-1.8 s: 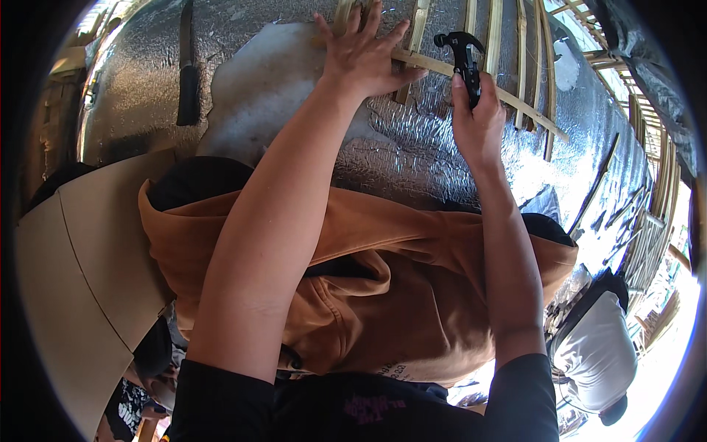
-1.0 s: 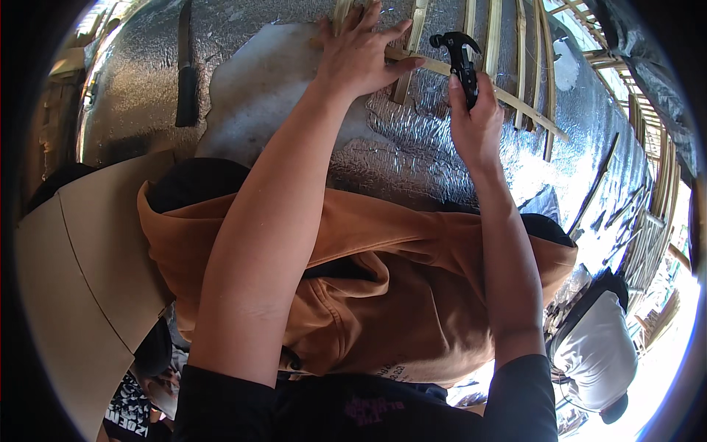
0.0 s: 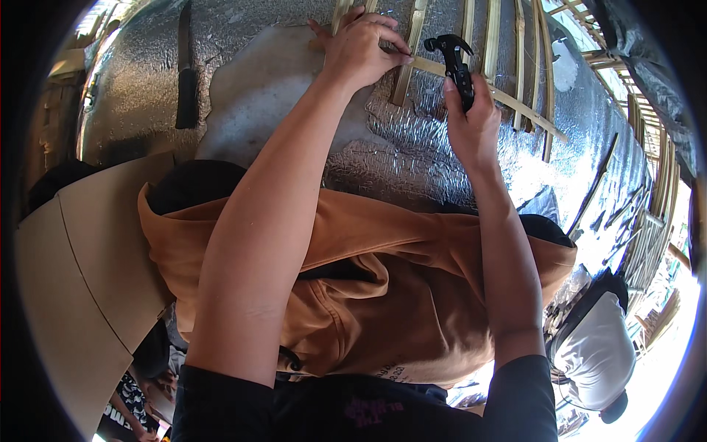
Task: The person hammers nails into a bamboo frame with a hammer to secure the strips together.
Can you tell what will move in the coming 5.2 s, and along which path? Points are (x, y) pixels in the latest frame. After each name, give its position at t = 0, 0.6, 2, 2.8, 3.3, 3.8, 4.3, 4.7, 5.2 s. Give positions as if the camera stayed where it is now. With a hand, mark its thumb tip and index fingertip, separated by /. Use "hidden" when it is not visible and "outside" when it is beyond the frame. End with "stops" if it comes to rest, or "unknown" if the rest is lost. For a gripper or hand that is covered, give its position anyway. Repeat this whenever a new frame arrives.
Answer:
small black claw hammer: (457, 67) (458, 68) (452, 70) (449, 71) (449, 71) (443, 74) (466, 68) (444, 74) (432, 75)
left hand: (404, 57)/(395, 47) (418, 90)/(398, 25) unknown
right hand: (447, 83)/(458, 87) (450, 84)/(460, 87) (443, 86)/(454, 87) (442, 88)/(453, 85) (443, 92)/(456, 83) (442, 95)/(458, 80) (446, 91)/(467, 77) (437, 95)/(456, 84) (429, 94)/(446, 82)

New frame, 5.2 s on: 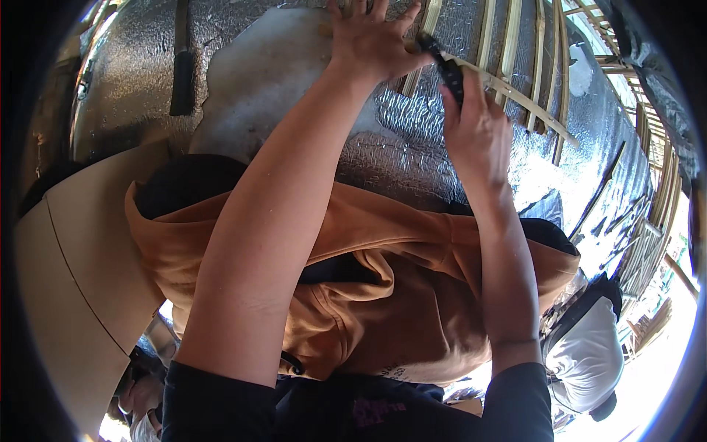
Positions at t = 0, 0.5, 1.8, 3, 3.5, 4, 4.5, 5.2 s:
small black claw hammer: (449, 70) (511, 63) (487, 59) (483, 61) (483, 61) (482, 62) (480, 63) (509, 80)
left hand: (442, 56)/outside (435, 32)/outside (377, 62)/(383, 59) (398, 45)/(397, 40) (411, 46)/(416, 38) (415, 41)/(416, 34) (420, 42)/(418, 36) (454, 46)/(453, 43)
right hand: (444, 89)/(463, 78) (495, 75)/(506, 75) (475, 71)/(489, 71) (471, 75)/(490, 74) (471, 76)/(487, 75) (471, 75)/(484, 77) (471, 75)/(483, 74) (492, 92)/(500, 92)

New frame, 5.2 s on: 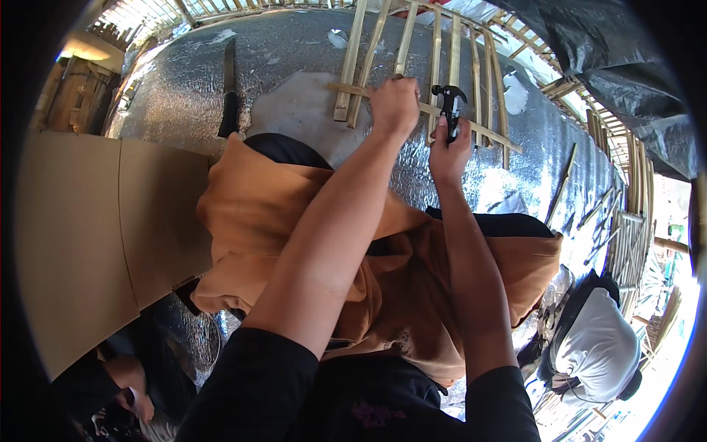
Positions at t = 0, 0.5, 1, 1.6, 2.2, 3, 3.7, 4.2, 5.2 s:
small black claw hammer: (452, 109) (454, 106) (456, 103) (453, 106) (451, 108) (438, 109) (427, 99) (422, 104) (411, 110)
left hand: (414, 95)/(413, 93) (494, 99)/(496, 98) (409, 97)/(409, 92) (390, 95)/(388, 90) (391, 93)/(388, 89) (389, 100)/(383, 95) (391, 101)/(385, 99) (396, 103)/(388, 100) (397, 103)/(389, 101)
right hand: (441, 120)/(448, 120) (480, 137)/(488, 133) (446, 111)/(448, 116) (443, 110)/(444, 115) (441, 111)/(446, 116) (429, 115)/(439, 116) (419, 109)/(429, 109) (418, 117)/(429, 111) (408, 126)/(420, 116)

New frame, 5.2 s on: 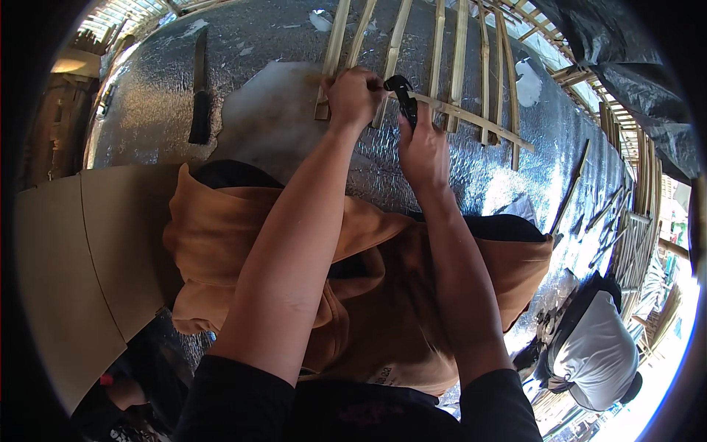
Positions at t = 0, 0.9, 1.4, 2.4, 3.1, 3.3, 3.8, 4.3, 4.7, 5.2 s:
small black claw hammer: (407, 101) (422, 91) (420, 91) (420, 91) (419, 94) (420, 94) (416, 96) stops
left hand: (391, 91)/(382, 88) (390, 90)/(380, 86) (389, 91)/(377, 77) (383, 115)/(366, 91) (391, 113)/(365, 68) stops
right hand: (403, 119)/(417, 108) (416, 103)/(430, 98) (411, 105)/(425, 99) (414, 104)/(426, 101) (413, 106)/(424, 103) (412, 106)/(424, 103) (409, 109)/(420, 103) (407, 110)/(420, 103) stops

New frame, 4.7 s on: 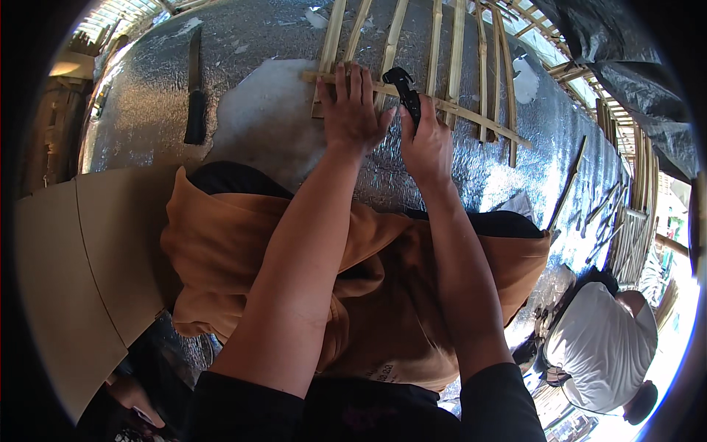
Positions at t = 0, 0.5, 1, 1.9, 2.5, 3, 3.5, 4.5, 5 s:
small black claw hammer: (407, 94) (409, 92) (413, 89) (419, 98) (430, 99) stops
right hand: (403, 111)/(418, 98) (403, 113)/(420, 100) (407, 108)/(422, 98) (412, 110)/(424, 108) (420, 106)/(429, 108) (415, 102)/(422, 109) stops

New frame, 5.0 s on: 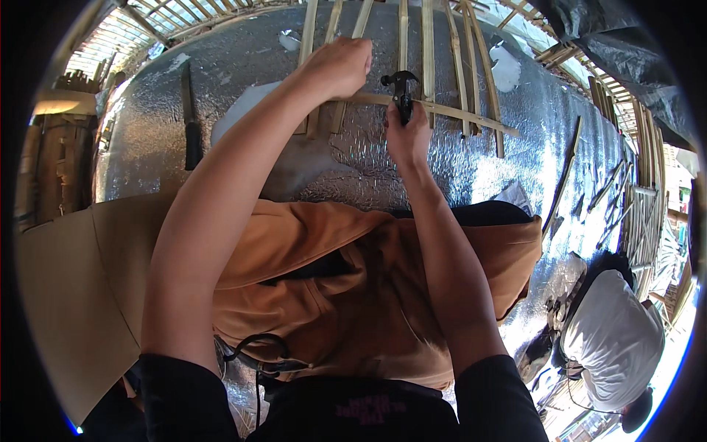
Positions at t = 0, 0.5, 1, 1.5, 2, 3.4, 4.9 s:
small black claw hammer: (403, 95) (513, 185) (589, 351) (534, 209) (523, 198) (454, 215) (447, 215)
left hand: (354, 66)/(355, 63) (287, 196)/(293, 183) (274, 186)/(272, 181) (325, 126)/(323, 123) (332, 93)/(329, 90) (334, 93)/(328, 92) (335, 109)/(329, 105)
right hand: (391, 103)/(400, 107) (505, 202)/(521, 196) (572, 357)/(596, 353) (528, 209)/(537, 213) (513, 204)/(521, 205) (448, 236)/(466, 207) (444, 235)/(460, 209)

